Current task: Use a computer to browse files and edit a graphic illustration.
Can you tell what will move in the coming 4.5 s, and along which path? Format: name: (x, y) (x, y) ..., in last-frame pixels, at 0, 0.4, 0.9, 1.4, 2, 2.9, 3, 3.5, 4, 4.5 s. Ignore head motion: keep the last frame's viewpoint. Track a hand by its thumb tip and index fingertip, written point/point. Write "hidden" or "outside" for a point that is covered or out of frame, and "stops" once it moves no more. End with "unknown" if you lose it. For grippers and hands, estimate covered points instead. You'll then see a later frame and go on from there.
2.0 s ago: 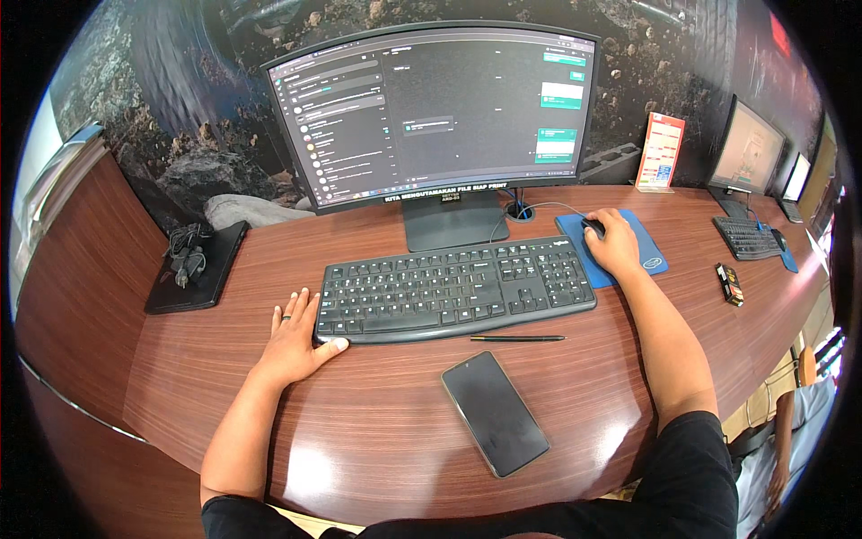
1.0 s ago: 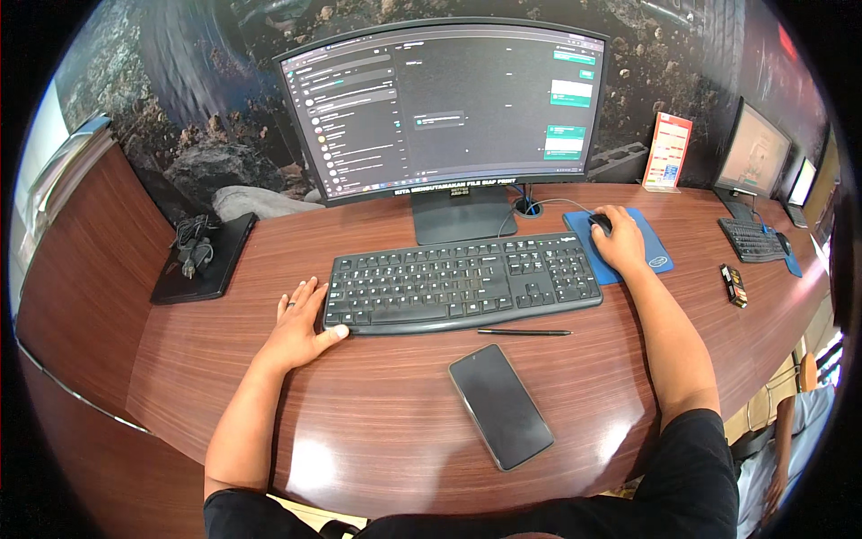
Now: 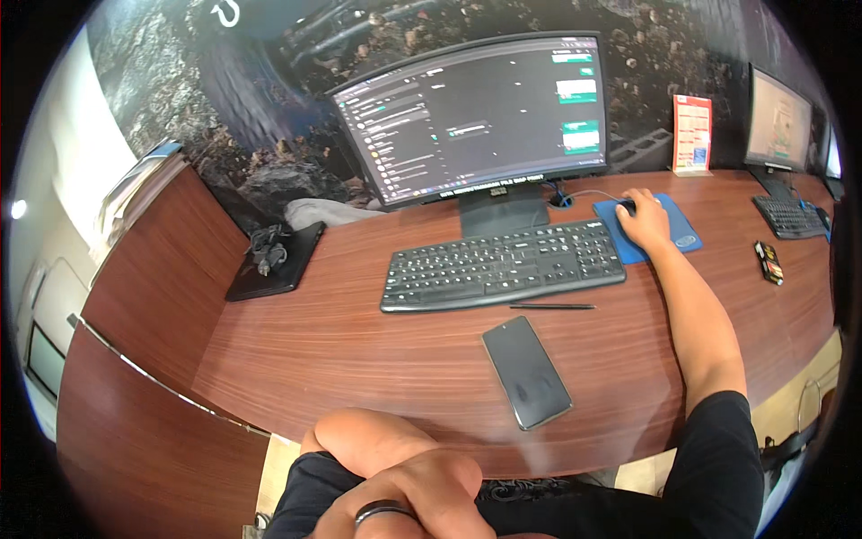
left hand: outside/(347, 509) (422, 330)/(413, 308) unknown

